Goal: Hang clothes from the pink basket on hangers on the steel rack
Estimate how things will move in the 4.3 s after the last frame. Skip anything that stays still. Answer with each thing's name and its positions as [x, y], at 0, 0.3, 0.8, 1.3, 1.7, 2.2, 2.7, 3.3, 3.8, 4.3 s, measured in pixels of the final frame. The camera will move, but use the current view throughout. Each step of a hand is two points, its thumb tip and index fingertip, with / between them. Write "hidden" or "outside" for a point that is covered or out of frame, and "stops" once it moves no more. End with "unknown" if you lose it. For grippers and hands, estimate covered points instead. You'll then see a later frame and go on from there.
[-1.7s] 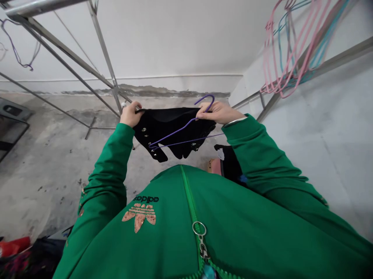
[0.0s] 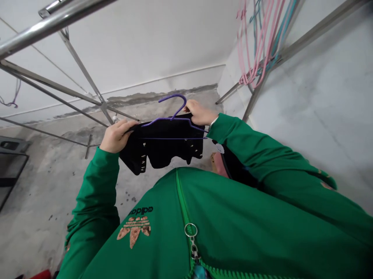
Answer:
black buttoned top: [163, 144] [158, 143] [155, 135] [153, 138] [164, 140] [167, 140] [170, 138] [152, 155] [82, 140] [72, 149]
purple hanger: [172, 122] [162, 121] [147, 107] [158, 108] [156, 117] [163, 111] [159, 117] [134, 118] [65, 86] [49, 80]
left hand: [131, 129]/[138, 123] [125, 131]/[129, 123] [117, 122]/[121, 115] [119, 122]/[121, 116] [117, 129]/[122, 117] [132, 138]/[128, 124] [136, 129]/[133, 133] [118, 129]/[113, 125] [115, 174]/[119, 174] [112, 183]/[117, 183]
right hand: [190, 118]/[185, 112] [200, 111]/[192, 106] [195, 120]/[191, 116] [186, 120]/[182, 117] [185, 121]/[182, 123] [192, 119]/[188, 119] [200, 127]/[198, 126] [171, 136]/[163, 137] [82, 111]/[89, 113] [59, 101]/[62, 103]

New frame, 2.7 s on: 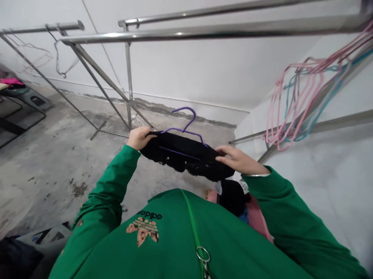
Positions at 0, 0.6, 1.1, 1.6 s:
black buttoned top: [184, 157] [165, 165] [114, 128] [98, 129]
purple hanger: [182, 136] [162, 127] [119, 80] [107, 69]
left hand: [156, 136]/[152, 137] [141, 129]/[139, 124] [117, 166]/[121, 167] [111, 172]/[115, 174]
right hand: [214, 159]/[212, 157] [188, 157]/[179, 154] [123, 104]/[126, 107] [106, 87]/[107, 89]

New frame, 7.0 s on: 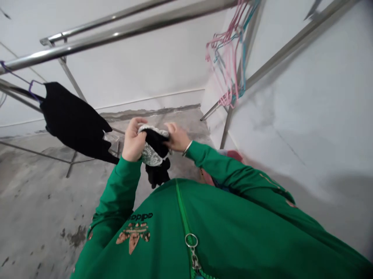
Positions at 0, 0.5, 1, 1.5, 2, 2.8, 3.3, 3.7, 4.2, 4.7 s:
black top with white lace collar: [155, 153] [161, 155] [171, 161] [157, 170] [152, 171] [147, 153] [158, 160] [166, 156] [160, 152] [152, 158]
pink hanger: hidden hidden hidden [226, 55] [222, 49] [186, 156] [169, 148] [172, 142] [163, 135] [156, 137]
left hand: [146, 132]/[146, 123] [124, 153]/[127, 147] [149, 159]/[150, 157] [155, 158]/[153, 158] [140, 157]/[140, 153] [127, 137]/[127, 134] [157, 145]/[159, 144] [162, 140]/[160, 142] [151, 135]/[149, 136] [144, 135]/[141, 136]
right hand: [165, 141]/[164, 125] [184, 134]/[176, 130] [187, 120]/[181, 118] [224, 73]/[227, 70] [233, 58]/[233, 59] [190, 155]/[187, 157] [164, 147]/[163, 149] [167, 138]/[169, 138] [183, 152]/[182, 154] [169, 152]/[170, 150]

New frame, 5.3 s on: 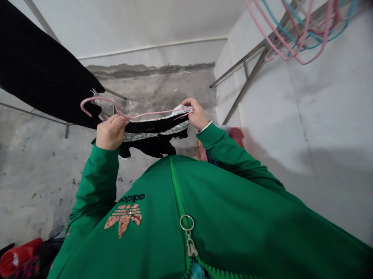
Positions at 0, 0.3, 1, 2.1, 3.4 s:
black top with white lace collar: [150, 136] [149, 133] [143, 131] [144, 135] [132, 134]
pink hanger: [125, 119] [129, 118] [119, 111] [133, 101] [87, 78]
left hand: [125, 121]/[129, 126] [127, 120]/[126, 123] [116, 110]/[117, 113] [103, 122]/[101, 105] [82, 120]/[77, 111]
right hand: [186, 111]/[182, 105] [193, 112]/[188, 102] [179, 110]/[174, 103] [173, 95]/[168, 94] [126, 102]/[130, 105]

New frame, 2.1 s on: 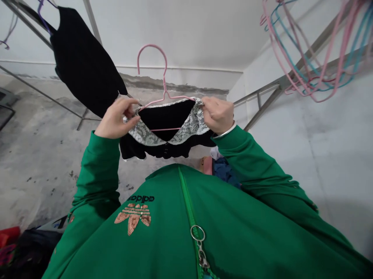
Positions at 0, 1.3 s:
black top with white lace collar: [168, 136] [160, 132]
pink hanger: [166, 105] [137, 79]
left hand: [137, 117]/[138, 103] [116, 112]/[114, 104]
right hand: [203, 106]/[196, 104] [170, 102]/[168, 106]

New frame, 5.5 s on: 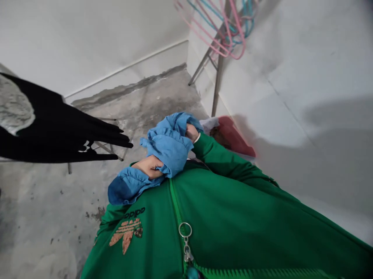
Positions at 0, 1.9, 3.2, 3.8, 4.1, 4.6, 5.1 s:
blue garment: [163, 149] [119, 127] hidden [128, 161] [130, 159] [131, 152] [123, 148]
pink hanger: hidden hidden hidden outside outside [174, 100] [165, 139]
left hand: [168, 174]/[160, 178] [105, 138]/[98, 130] unknown
right hand: [173, 122]/[167, 126] [108, 93]/[107, 99] [168, 52]/[168, 42] [213, 3]/outside outside [174, 94]/[174, 81] [168, 131]/[165, 132]

